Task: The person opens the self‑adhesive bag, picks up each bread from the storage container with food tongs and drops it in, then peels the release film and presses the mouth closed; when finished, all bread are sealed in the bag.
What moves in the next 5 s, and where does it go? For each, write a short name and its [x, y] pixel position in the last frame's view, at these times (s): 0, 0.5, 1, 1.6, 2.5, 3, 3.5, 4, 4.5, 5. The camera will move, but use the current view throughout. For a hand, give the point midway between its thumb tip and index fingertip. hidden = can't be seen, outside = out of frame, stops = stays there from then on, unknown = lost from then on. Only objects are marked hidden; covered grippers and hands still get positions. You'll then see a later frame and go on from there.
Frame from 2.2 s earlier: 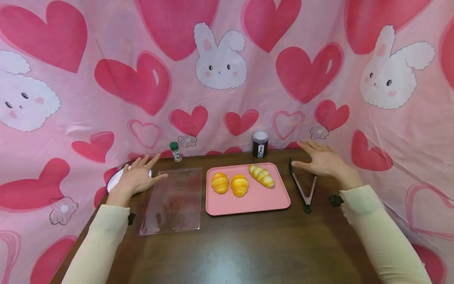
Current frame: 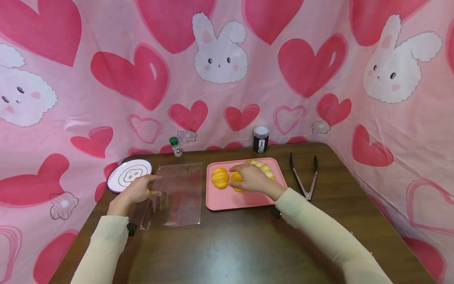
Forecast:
left hand: [159, 187] [160, 189] [161, 189] [158, 194] [159, 197] [160, 198] [157, 196] [154, 192] [155, 185] [156, 178]
right hand: [229, 179] [212, 183] [202, 188] [196, 194] [196, 199] [197, 199] [195, 200] [199, 190] [212, 175] [217, 173]

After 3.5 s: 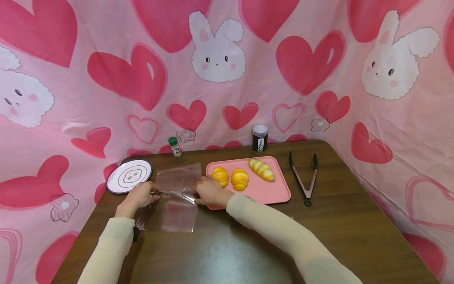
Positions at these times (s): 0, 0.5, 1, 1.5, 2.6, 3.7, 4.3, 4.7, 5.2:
clear plastic bag: [175, 196] [173, 200] [172, 198] [177, 190] [193, 191] [189, 196] [191, 196] stops
left hand: [157, 197] [154, 192] [155, 185] [155, 178] [173, 181] [192, 177] [202, 179] [199, 178] [196, 177]
right hand: [195, 200] [199, 190] [211, 175] [216, 172] [213, 171] [208, 174] [206, 175] [207, 174] [209, 175]

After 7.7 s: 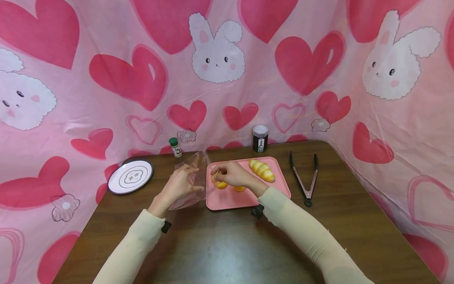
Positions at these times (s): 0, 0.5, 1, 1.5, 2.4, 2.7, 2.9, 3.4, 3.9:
right hand: [212, 178] [220, 174] [243, 166] [234, 169] [204, 181] [209, 177] [212, 175] stops

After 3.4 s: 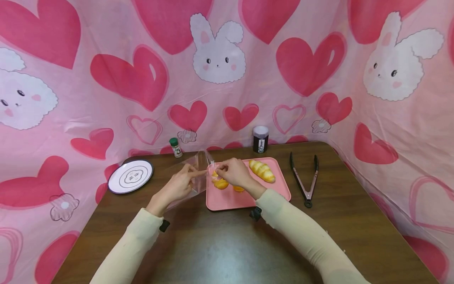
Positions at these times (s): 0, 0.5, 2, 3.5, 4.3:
clear plastic bag: [189, 181] [185, 183] [182, 182] stops
right hand: [216, 173] [214, 175] [281, 162] [313, 184] [317, 178]

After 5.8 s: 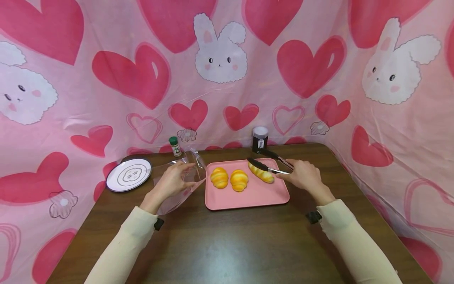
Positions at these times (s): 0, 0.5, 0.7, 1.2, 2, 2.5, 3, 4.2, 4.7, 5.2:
black-tipped metal tongs: [277, 166] [255, 171] [248, 174] [242, 177] [241, 177] [244, 172] [244, 165] [234, 171] [236, 174] [235, 178]
small golden croissant: [219, 178] [219, 178] [219, 178] [219, 178] [220, 178] [220, 170] [217, 161] [205, 171] [209, 176] [211, 181]
right hand: [282, 170] [261, 177] [253, 177] [248, 182] [245, 180] [250, 175] [251, 169] [240, 174] [243, 178] [241, 182]

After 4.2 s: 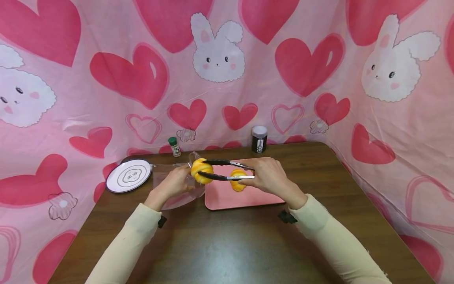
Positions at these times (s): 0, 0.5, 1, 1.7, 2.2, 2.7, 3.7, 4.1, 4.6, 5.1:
clear plastic bag: [178, 182] [178, 181] [177, 179] [182, 187] [181, 182] [178, 181] [178, 189] [178, 192] [178, 190] [178, 185]
black-tipped metal tongs: [231, 171] [233, 174] [233, 178] [229, 185] [233, 183] [233, 179] [234, 188] [235, 191] [236, 192] [233, 186]
small golden croissant: [202, 171] [207, 176] [209, 181] [201, 191] [208, 187] [207, 181] [209, 193] [209, 193] [208, 194] [206, 188]
right hand: [237, 174] [241, 178] [239, 182] [237, 187] [238, 185] [237, 183] [238, 191] [242, 196] [243, 199] [240, 192]

